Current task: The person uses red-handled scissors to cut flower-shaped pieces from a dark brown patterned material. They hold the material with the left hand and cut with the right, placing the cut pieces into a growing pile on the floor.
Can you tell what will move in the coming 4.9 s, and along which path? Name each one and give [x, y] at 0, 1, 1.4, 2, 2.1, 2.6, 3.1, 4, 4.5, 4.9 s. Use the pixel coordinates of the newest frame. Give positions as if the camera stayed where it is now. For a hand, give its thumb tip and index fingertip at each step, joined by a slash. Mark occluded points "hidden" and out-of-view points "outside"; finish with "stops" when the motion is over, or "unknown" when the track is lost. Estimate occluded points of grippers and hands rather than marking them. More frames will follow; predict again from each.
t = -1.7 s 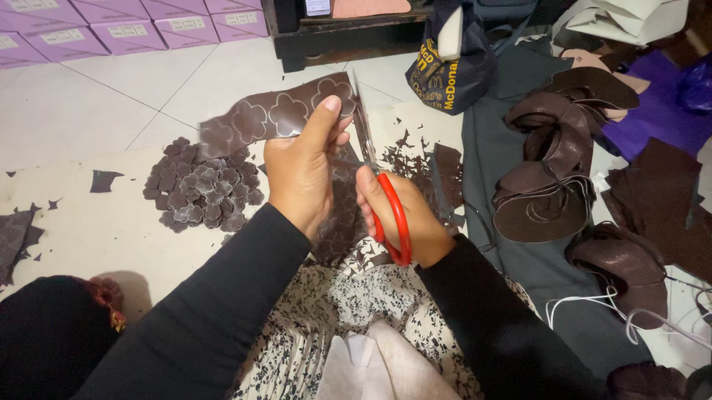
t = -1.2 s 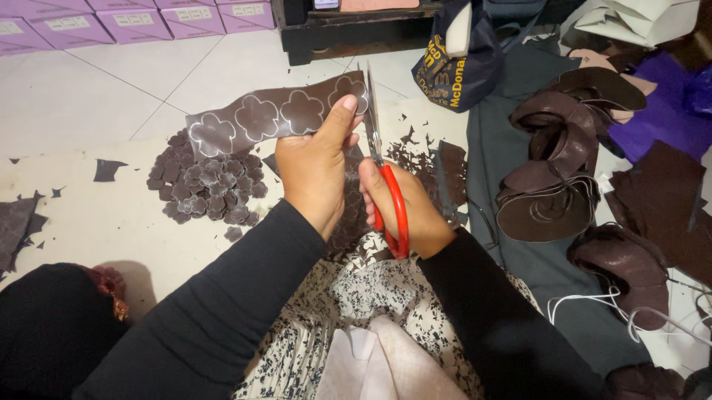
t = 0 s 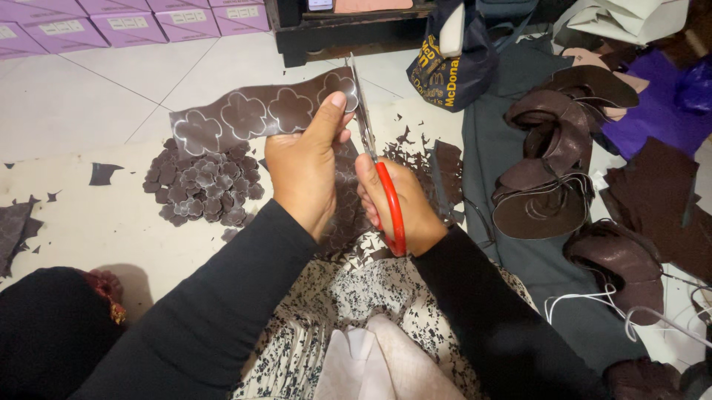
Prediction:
brown leather strip with flower outlines: [267, 112] [256, 106] [251, 92] [257, 87] [259, 92] [278, 115] [282, 120] [268, 92] [267, 88] [265, 81]
left hand: [336, 99]/[338, 101] [330, 95]/[330, 98] [325, 94]/[326, 97] [334, 101]/[335, 102] [333, 99]/[332, 99] [336, 104]/[345, 108] [340, 105]/[350, 110] [330, 100]/[329, 106] [336, 99]/[333, 98] [329, 98]/[322, 92]

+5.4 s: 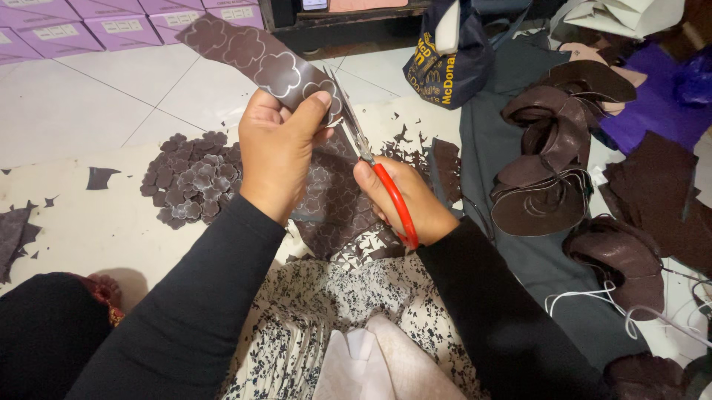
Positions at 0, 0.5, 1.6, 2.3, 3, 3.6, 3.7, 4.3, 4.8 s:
brown leather strip with flower outlines: [263, 62] [269, 46] [282, 61] [296, 66] [273, 84] [269, 87] [264, 81] [287, 49] [287, 49]
left hand: [321, 95]/[311, 87] [324, 96]/[324, 90] [322, 112]/[327, 102] [323, 113]/[324, 105] [329, 118]/[315, 63] [330, 112]/[311, 61] [328, 113]/[305, 58] [327, 110]/[324, 87] [312, 110]/[309, 71]

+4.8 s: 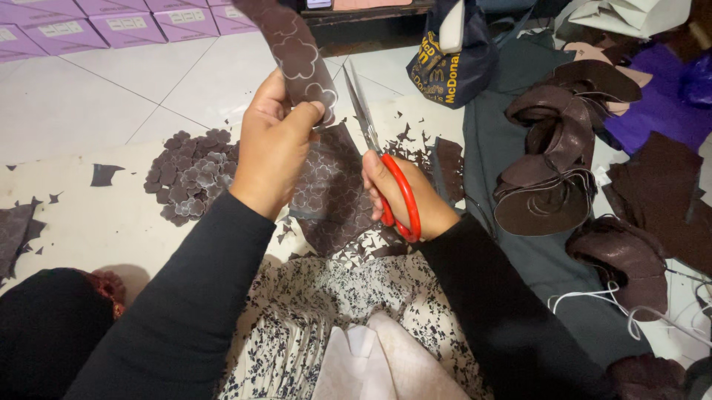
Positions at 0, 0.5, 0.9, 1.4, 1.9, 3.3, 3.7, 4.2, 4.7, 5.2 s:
red-handled scissors: [379, 154] [371, 162] [372, 162] [372, 158] [375, 157] [371, 167] stops
brown leather strip with flower outlines: [293, 47] [321, 52] [323, 52] [325, 54] [322, 51] [323, 59] [332, 67] [334, 79] [342, 84] [348, 75]
left hand: [317, 108]/[314, 68] [325, 114]/[318, 63] [328, 111]/[314, 56] [330, 107]/[315, 59] [328, 104]/[312, 57] [324, 110]/[313, 55] [326, 117]/[320, 63] [321, 119]/[320, 82] [325, 117]/[315, 90] [334, 123]/[329, 111]
right hand: [369, 154]/[370, 189] [362, 166]/[364, 196] [358, 172]/[360, 192] [363, 159]/[364, 191] [367, 159]/[369, 191] [354, 171]/[375, 196] [359, 172]/[378, 197] [358, 174]/[383, 199] [363, 172]/[380, 198] [362, 180]/[371, 198]

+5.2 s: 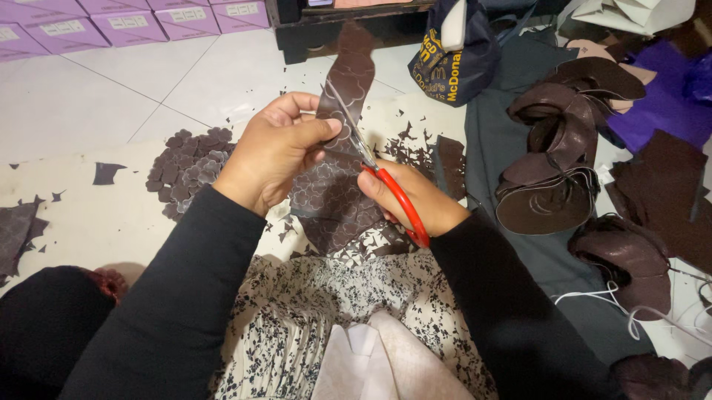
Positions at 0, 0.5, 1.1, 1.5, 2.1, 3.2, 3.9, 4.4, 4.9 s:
brown leather strip with flower outlines: [349, 73] [342, 65] [345, 67] [358, 87] [352, 90] [361, 101] [366, 129] [364, 135] [360, 130]
left hand: [334, 121]/[330, 109] [336, 114]/[331, 102] [327, 110]/[325, 102] [330, 117]/[326, 104] [333, 113]/[330, 110] [326, 108]/[330, 112] [321, 115]/[330, 117] [315, 112]/[329, 119] [317, 102]/[334, 103]
right hand: [363, 178]/[372, 197] [366, 162]/[372, 195] [362, 165]/[378, 196] [364, 174]/[381, 203] [361, 164]/[377, 191] [366, 170]/[380, 199] [360, 174]/[362, 205] [361, 173]/[377, 206] [361, 167]/[374, 200]

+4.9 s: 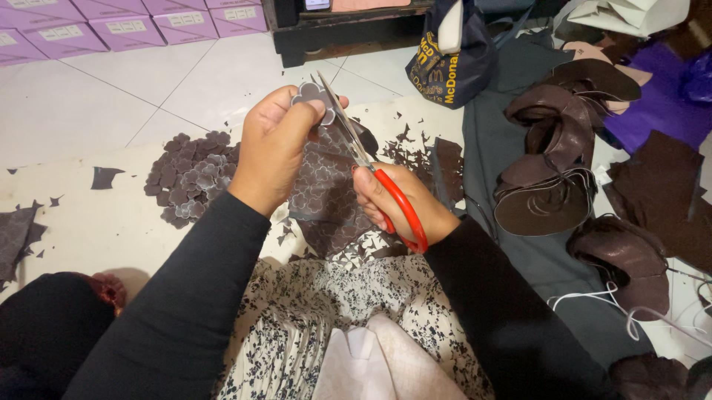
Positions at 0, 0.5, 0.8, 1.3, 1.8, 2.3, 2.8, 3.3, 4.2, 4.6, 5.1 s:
red-handled scissors: [370, 168] [373, 164] [372, 164] [373, 159] [374, 163] [424, 129] [454, 117] [428, 119] [436, 117] [391, 141] [372, 153]
brown leather strip with flower outlines: [358, 133] [367, 135] [373, 119] [379, 108] [365, 104] [364, 107] [400, 132] [375, 128] [323, 114] [294, 96] [273, 90]
brown leather flower cutout: [314, 103] [324, 111] [330, 112] [335, 110] [325, 111] [328, 117] [317, 138] hidden hidden hidden hidden
left hand: [315, 106]/[331, 106] [327, 112]/[334, 118] [330, 109]/[333, 118] [335, 108]/[340, 117] [326, 111]/[323, 122] [332, 121]/[326, 132] [330, 150]/[309, 160] [293, 132]/[264, 127] [357, 134]/[362, 147] [329, 111]/[336, 124] [306, 98]/[319, 103]
right hand: [359, 171]/[373, 203] [364, 167]/[365, 199] [364, 165]/[364, 198] [364, 157]/[366, 195] [363, 163]/[369, 201] [429, 120]/[402, 157] [409, 129]/[431, 142] [386, 146]/[404, 140] [394, 140]/[406, 141] [364, 164]/[376, 175] [344, 175]/[364, 181]

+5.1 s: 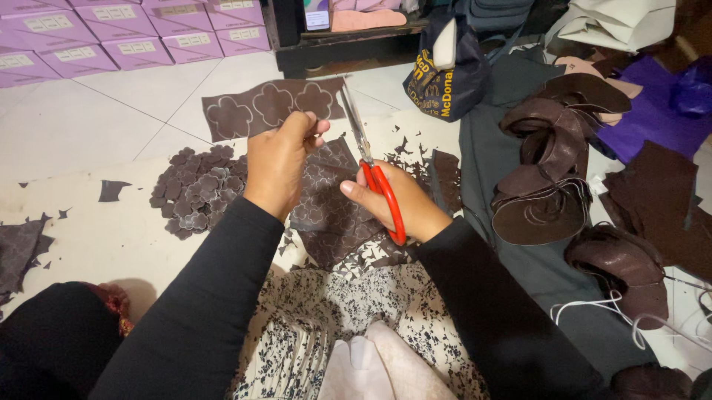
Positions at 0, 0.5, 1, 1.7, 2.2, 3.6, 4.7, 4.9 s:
red-handled scissors: [369, 164] [364, 167] [356, 173] [368, 165] [368, 162] [363, 167] stops
brown leather strip with flower outlines: [275, 106] [283, 106] [279, 108] [304, 120] [299, 119] [282, 115] stops
left hand: [306, 113]/[318, 118] [321, 109]/[325, 108] [316, 108]/[322, 113] [338, 119]/[349, 135] [337, 118]/[346, 124] [331, 117]/[333, 120] [334, 122]/[338, 133] [332, 124]/[339, 132]
right hand: [343, 185]/[362, 192] [353, 170]/[345, 197] [343, 177]/[340, 204] [361, 162]/[348, 194] [360, 158]/[355, 194] [356, 170]/[349, 201] [360, 170]/[354, 200] [357, 172]/[355, 200]

